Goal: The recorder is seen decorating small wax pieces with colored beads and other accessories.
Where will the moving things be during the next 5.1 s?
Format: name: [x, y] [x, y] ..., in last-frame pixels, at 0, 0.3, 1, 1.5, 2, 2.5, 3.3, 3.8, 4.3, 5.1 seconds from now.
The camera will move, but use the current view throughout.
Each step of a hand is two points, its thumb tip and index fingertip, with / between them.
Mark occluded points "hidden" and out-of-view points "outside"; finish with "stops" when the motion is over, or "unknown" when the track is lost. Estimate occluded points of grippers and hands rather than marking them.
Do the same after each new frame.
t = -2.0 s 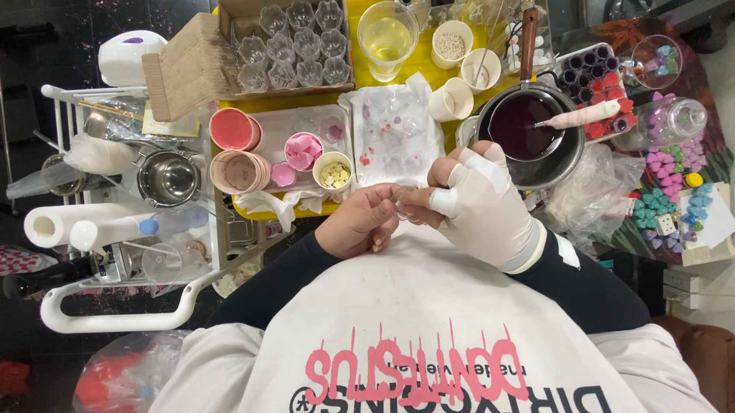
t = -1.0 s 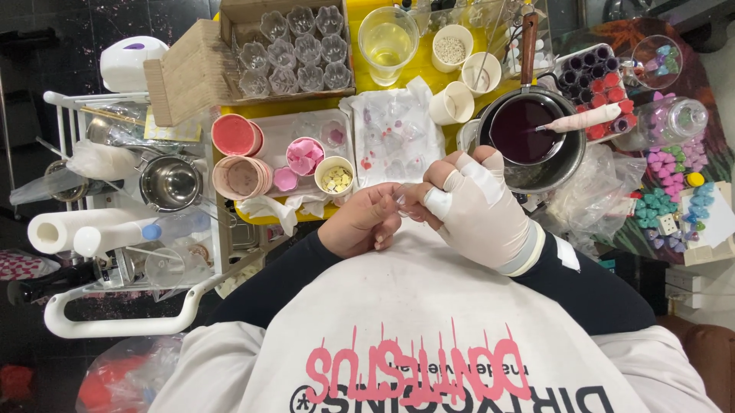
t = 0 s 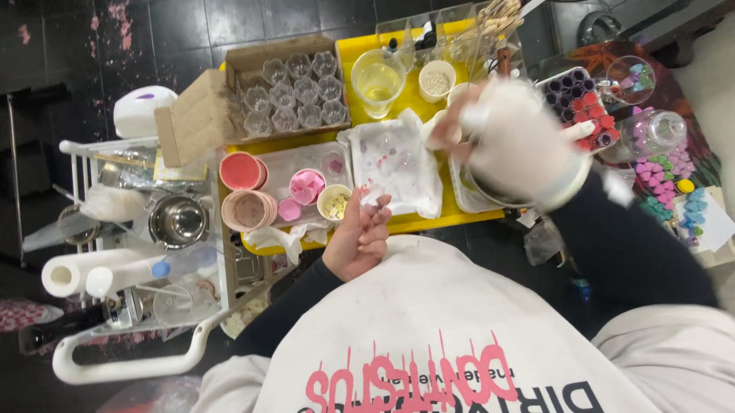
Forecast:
small clear plastic candle cup: [371, 206] [371, 208] [358, 194] [355, 198] [355, 200] [385, 182] [396, 208] [395, 208] [396, 207] [402, 213]
left hand: [357, 188]/[384, 201] [352, 191]/[384, 200] [340, 189]/[369, 192] [336, 191]/[367, 192] [337, 192]/[366, 195] [362, 173]/[400, 169] [372, 194]/[408, 201] [367, 195]/[406, 204] [367, 195]/[405, 204] [378, 201]/[416, 210]
right hand: [436, 144]/[444, 138] [489, 12]/[486, 10] [458, 43]/[450, 27] [460, 43]/[459, 37] [461, 35]/[456, 28] [446, 120]/[444, 115] [432, 197]/[433, 188] [429, 199]/[435, 192] [430, 198]/[433, 191] [440, 207]/[443, 202]

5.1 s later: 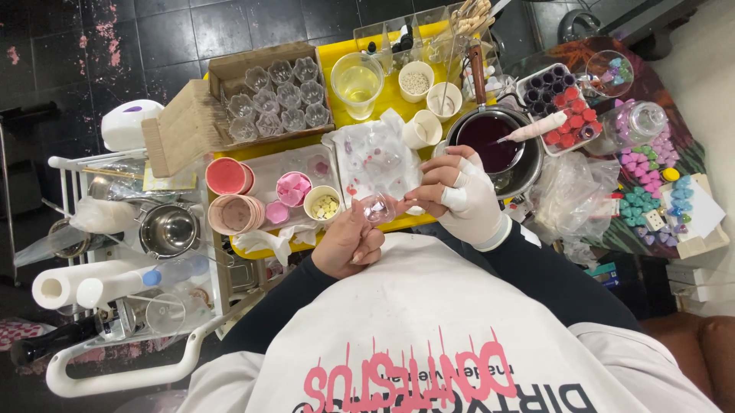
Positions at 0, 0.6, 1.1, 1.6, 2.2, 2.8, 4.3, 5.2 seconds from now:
left hand: [352, 198]/[392, 205] [362, 202]/[393, 202] [367, 210]/[397, 206] [370, 208]/[399, 208] [366, 209]/[395, 208] [366, 208]/[395, 206] [354, 184]/[387, 217] [357, 178]/[397, 194]
right hand: [413, 200]/[415, 195] [407, 215]/[411, 201] [394, 220]/[395, 210] [402, 223]/[405, 215] [397, 225]/[395, 214] [393, 220]/[390, 208] [380, 241]/[369, 203] [377, 231]/[389, 204]

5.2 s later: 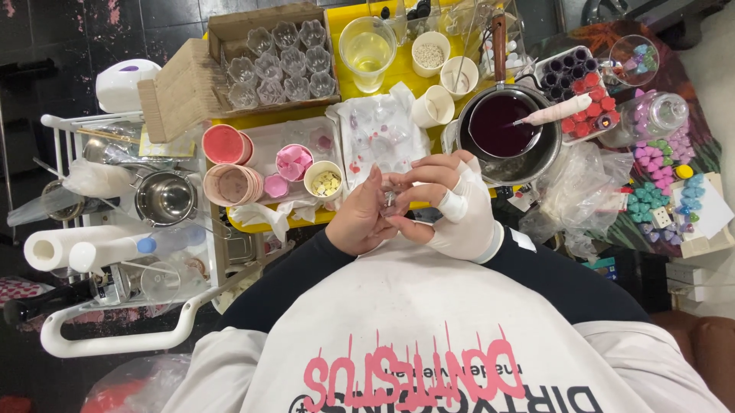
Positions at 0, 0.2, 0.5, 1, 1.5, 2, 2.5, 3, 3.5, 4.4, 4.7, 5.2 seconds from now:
small clear plastic candle cup: [388, 200] [388, 199] [391, 200] [395, 193] [369, 169] [377, 170] hidden hidden hidden hidden hidden hidden
left hand: [370, 165]/[409, 184] [371, 166]/[405, 187] [372, 168]/[405, 186] [351, 181]/[392, 188] [325, 215]/[347, 213] [335, 210]/[358, 208] [363, 194]/[378, 195] [353, 202]/[366, 194] [355, 201]/[365, 185] [358, 201]/[370, 183] stops
right hand: [391, 222]/[406, 194] [392, 211]/[402, 199] [396, 206]/[405, 202] [394, 213]/[391, 176] [373, 183]/[363, 159] [381, 183]/[376, 165] [482, 5]/[488, 2] [457, 27]/[456, 25] [469, 57]/[459, 27] [463, 54]/[466, 20] [469, 51]/[472, 19] [473, 86]/[460, 79]

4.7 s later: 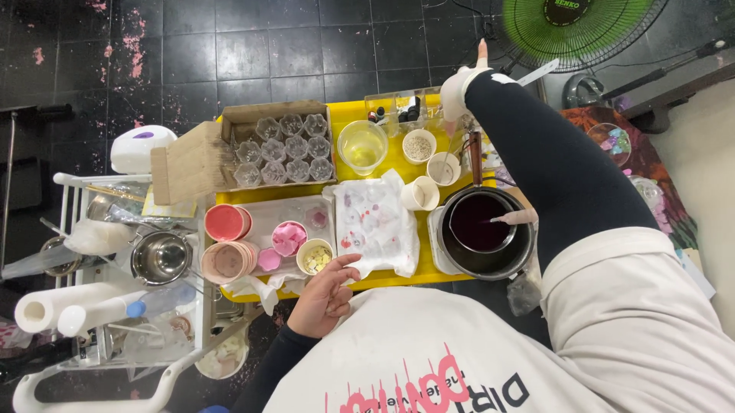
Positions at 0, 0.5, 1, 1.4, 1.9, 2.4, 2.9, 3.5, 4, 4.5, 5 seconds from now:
left hand: [344, 278]/[356, 257] [344, 275]/[357, 262] [337, 273]/[350, 264] [337, 273]/[349, 265] [334, 263]/[348, 258] [334, 256]/[348, 247] [334, 256]/[348, 246] [336, 259]/[350, 247] [338, 260]/[354, 250] [349, 245]/[359, 233] [359, 259]/[361, 252]
right hand: [449, 134]/[453, 104] [447, 180]/[436, 170] [375, 276]/[371, 269] [391, 263]/[386, 254] [469, 100]/[453, 97] [440, 118]/[442, 103] [448, 127]/[452, 107] [444, 147]/[452, 112] [444, 127]/[448, 105] [391, 253]/[385, 239] [378, 284]/[369, 263]

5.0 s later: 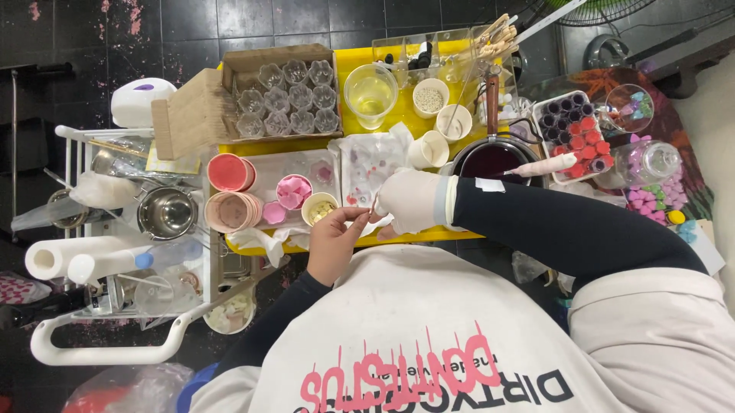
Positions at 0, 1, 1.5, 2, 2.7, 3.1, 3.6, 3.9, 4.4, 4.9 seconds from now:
short white candle wick: [373, 208] [352, 213] [352, 197] [347, 200] [349, 200] [347, 203] [350, 201] [351, 203] [334, 198] [332, 219]
left hand: [365, 218]/[368, 211] [355, 219]/[352, 210] [353, 204]/[350, 194] [350, 206]/[347, 196] [350, 208]/[348, 196] [349, 211]/[349, 197] [350, 208]/[347, 194] [354, 209]/[352, 196] [340, 200]/[336, 190] [339, 217]/[338, 207]
right hand: [384, 240]/[376, 220] [457, 42]/[466, 35] [444, 80]/[454, 51] [451, 62]/[453, 53] [436, 71]/[445, 69] [449, 77]/[449, 72] [452, 70]/[454, 66] [454, 58]/[468, 49] [432, 187]/[412, 183] [397, 229]/[376, 218]

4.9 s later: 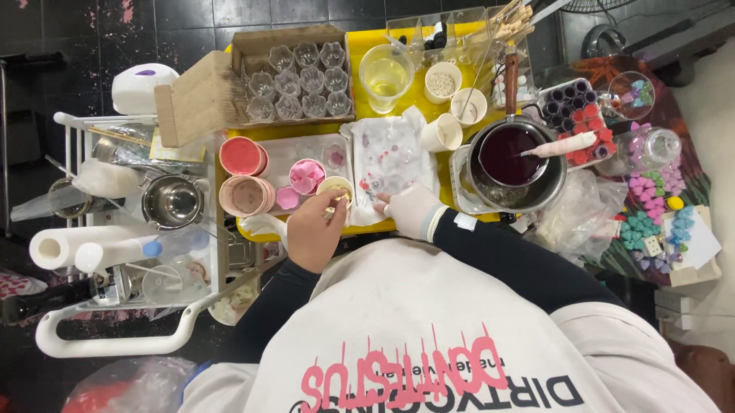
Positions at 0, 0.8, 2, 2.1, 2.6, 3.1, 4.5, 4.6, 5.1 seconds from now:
short white candle wick: [336, 205] [343, 207] [317, 233] [318, 234] [320, 232] [343, 217] [353, 193] [352, 193] [346, 203]
left hand: [344, 203]/[342, 193] [342, 209]/[345, 201] [309, 220]/[322, 222] [312, 221]/[323, 223] [313, 219]/[325, 219] [338, 215]/[344, 217] [354, 203]/[351, 189] [357, 203]/[354, 193] [348, 208]/[346, 199]
right hand: [401, 218]/[379, 206] [405, 198]/[409, 196] [366, 203]/[363, 187] [366, 194]/[368, 172] [363, 212]/[359, 200] [365, 200]/[368, 191] [367, 198]/[367, 188] [368, 200]/[365, 191] [375, 193]/[369, 184]

